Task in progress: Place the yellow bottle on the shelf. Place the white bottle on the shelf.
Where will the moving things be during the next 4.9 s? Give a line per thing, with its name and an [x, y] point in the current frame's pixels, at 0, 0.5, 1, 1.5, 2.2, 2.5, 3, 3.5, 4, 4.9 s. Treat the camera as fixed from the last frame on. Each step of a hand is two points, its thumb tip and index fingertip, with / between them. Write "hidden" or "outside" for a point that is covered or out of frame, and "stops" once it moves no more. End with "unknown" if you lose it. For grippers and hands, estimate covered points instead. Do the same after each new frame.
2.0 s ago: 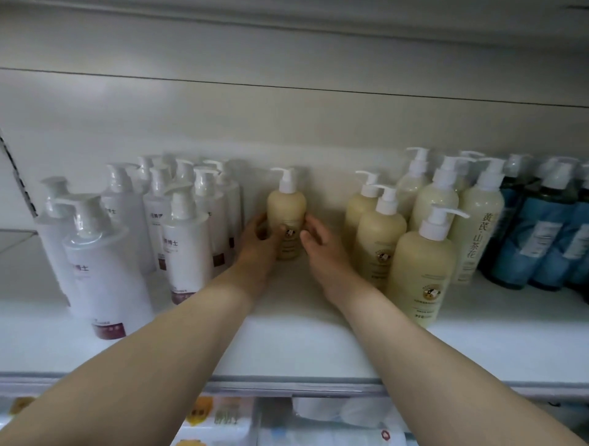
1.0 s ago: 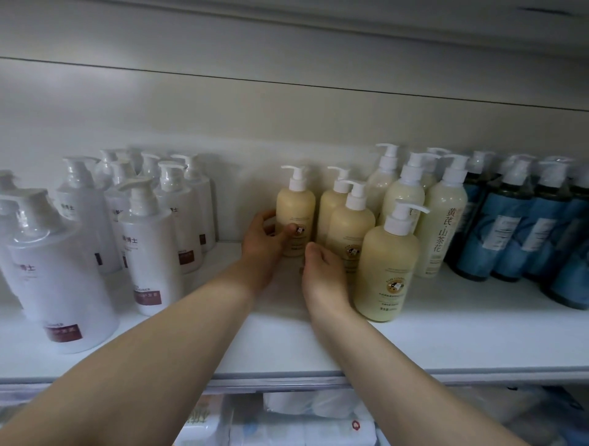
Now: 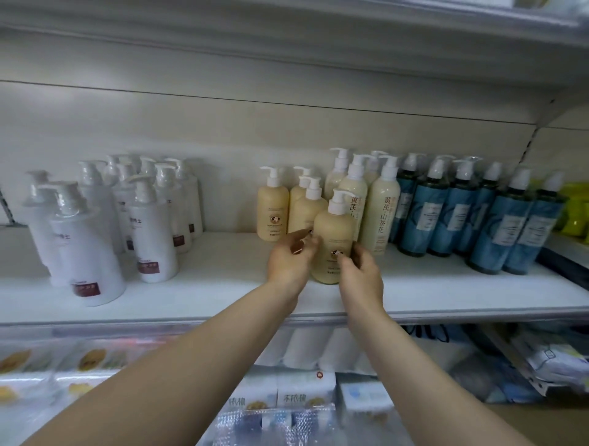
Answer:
yellow pump bottle: [332, 242] [281, 240] [273, 238] [272, 238] [271, 233] [269, 231] [267, 223] stops
white pump bottle with maroon label: [152, 235] [152, 235] [152, 235] [152, 235] [152, 235] [152, 235] [152, 235] [152, 235] [152, 235] [151, 223]
left hand: [317, 235]/[310, 230] [277, 239]/[265, 223] [284, 194]/[260, 184] [287, 184]/[269, 184] [267, 245]/[257, 220] [265, 248]/[255, 233] [265, 240]/[255, 222] [273, 238]/[260, 220] [272, 237]/[262, 223] [152, 253]/[128, 230]
right hand: [340, 252]/[345, 239] [281, 247]/[292, 237] [264, 244]/[281, 224] [263, 243]/[283, 222] [275, 242]/[288, 229] [275, 242]/[286, 228] [278, 246]/[286, 229] [284, 250]/[291, 232] [284, 247]/[292, 231] [159, 243]/[169, 226]

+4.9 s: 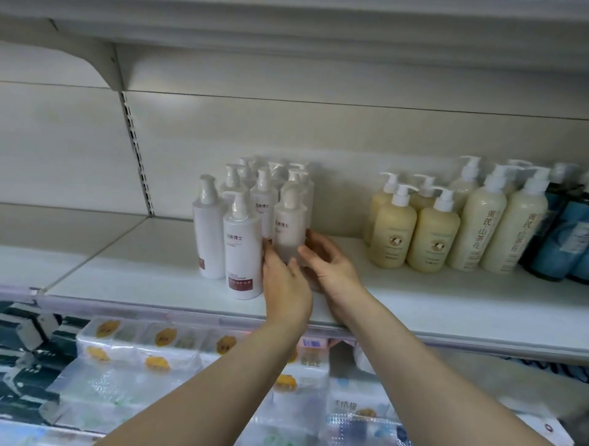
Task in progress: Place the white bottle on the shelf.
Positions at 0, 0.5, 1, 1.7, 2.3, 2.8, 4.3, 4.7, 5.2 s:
white pump bottle with maroon label: [290, 228] [325, 244] [339, 228] [350, 208] [355, 207] [347, 194] stops
white pump bottle with maroon label: [243, 252] [243, 252] [243, 252] [243, 252] [243, 252] [243, 252] [355, 223] stops
left hand: [291, 257]/[267, 232] [317, 263]/[305, 246] [333, 251]/[322, 238] [346, 236]/[336, 220] [341, 238]/[334, 229] [266, 255]/[265, 255] [351, 248]/[341, 228] [355, 248]/[342, 227] [297, 235]/[285, 223]
right hand: [298, 248]/[303, 232] [328, 258]/[335, 243] [344, 249]/[351, 237] [351, 251]/[350, 231] [349, 231]/[359, 226] [294, 238]/[300, 228] [365, 260]/[366, 239] [362, 258]/[362, 237] [326, 233]/[327, 221]

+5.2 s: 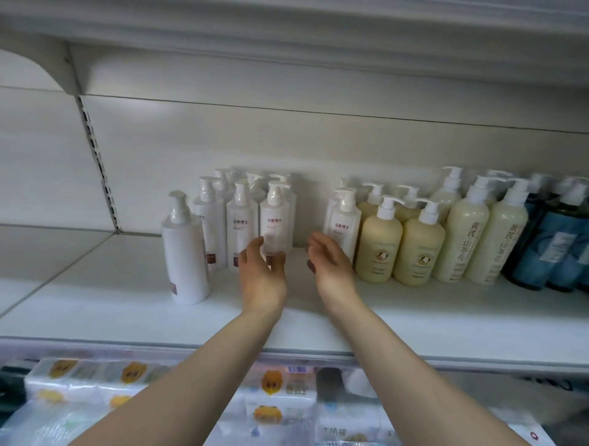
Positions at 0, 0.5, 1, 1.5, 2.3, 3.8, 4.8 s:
white pump bottle with maroon label: [274, 223] [276, 225] [278, 224] [281, 224] [295, 225] [309, 232] [307, 233]
white pump bottle with maroon label: [288, 204] [285, 192] [287, 192] [278, 192] [288, 195] [304, 194] [301, 201]
left hand: [278, 251]/[266, 238] [270, 245]/[274, 239] [267, 234]/[264, 228] [269, 216]/[276, 220] [278, 215]/[289, 225] [318, 260]/[310, 232] [187, 267]/[145, 257]
right hand: [310, 248]/[310, 234] [290, 235]/[287, 226] [287, 231]/[292, 222] [291, 227]/[292, 220] [288, 231]/[287, 219] [333, 265]/[342, 247] [220, 268]/[222, 257]

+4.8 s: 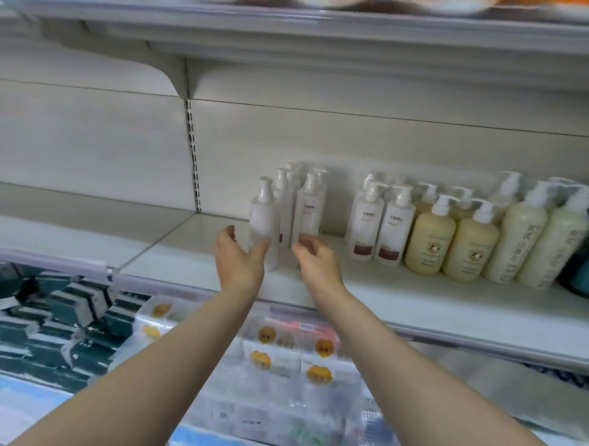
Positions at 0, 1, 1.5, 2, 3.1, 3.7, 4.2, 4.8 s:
white pump bottle with maroon label: [264, 227] [382, 249] [413, 253] stops
white pump bottle with maroon label: [307, 212] [307, 212] [307, 212] [307, 212] [313, 212] [322, 214] [325, 218] [339, 218]
white pump bottle with maroon label: [319, 190] [319, 190] [319, 190] [319, 190] [318, 180] [320, 185] [319, 188] [336, 189]
left hand: [267, 239]/[234, 229] [380, 279]/[368, 256] [391, 264]/[373, 252] [300, 231]/[292, 223] [294, 206]/[308, 211] [306, 211]/[316, 219] [306, 204]/[313, 215] [322, 204]/[331, 212]
right hand: [293, 242]/[294, 234] [393, 253]/[400, 243] [427, 243]/[428, 239] [329, 222]/[333, 213] [318, 221]/[311, 209] [321, 226]/[317, 211] [359, 244]/[365, 227] [350, 242]/[377, 227]

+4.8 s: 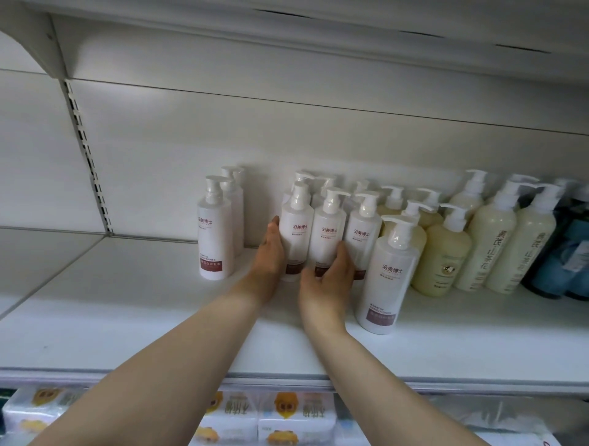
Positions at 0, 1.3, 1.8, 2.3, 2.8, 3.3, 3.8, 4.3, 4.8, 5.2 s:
white pump bottle with maroon label: [387, 279] [387, 279] [387, 279] [387, 279] [387, 279] [387, 279] [387, 279] [387, 279] [381, 271] [307, 266]
white pump bottle with maroon label: [215, 234] [224, 229] [256, 236] stops
white pump bottle with maroon label: [235, 204] [235, 204] [235, 204] [235, 204] [229, 215] [260, 191] [258, 189] [264, 190] stops
left hand: [273, 219]/[286, 224] [229, 257]/[221, 232] [264, 259]/[248, 234] [221, 225]/[201, 220] [232, 223]/[224, 207] [248, 234]/[249, 218] [245, 240]/[249, 223] [237, 224]/[229, 217] [387, 308]/[353, 268] [323, 308]/[296, 273]
right hand: [312, 266]/[342, 243] [250, 255]/[242, 243] [292, 259]/[309, 235] [290, 261]/[306, 241] [293, 265]/[298, 247] [291, 261]/[299, 245] [293, 262]/[301, 244] [337, 273]/[349, 245] [400, 298]/[389, 284] [328, 285]/[312, 284]

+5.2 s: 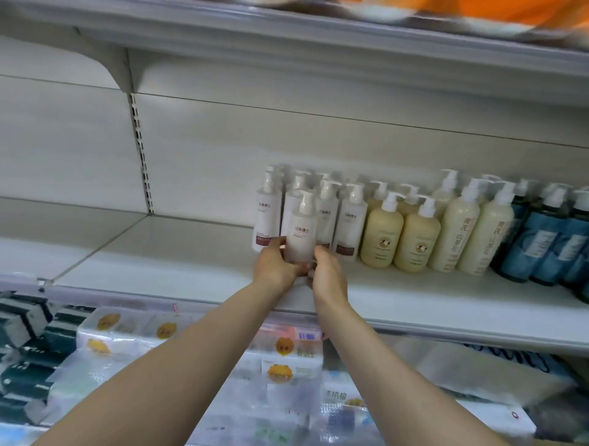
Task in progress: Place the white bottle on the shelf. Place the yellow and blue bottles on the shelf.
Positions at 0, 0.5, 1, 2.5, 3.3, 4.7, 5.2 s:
white pump bottle with maroon label: [301, 235] [234, 218] [239, 204] stops
left hand: [312, 267]/[293, 243] [242, 241]/[227, 222] [245, 228]/[235, 209] [246, 224]/[230, 212] [272, 231]/[256, 228] [510, 411]/[419, 369] [528, 375]/[452, 343]
right hand: [314, 246]/[303, 246] [275, 236]/[269, 239] [274, 222]/[269, 225] [275, 230]/[273, 225] [319, 237]/[322, 236] outside outside

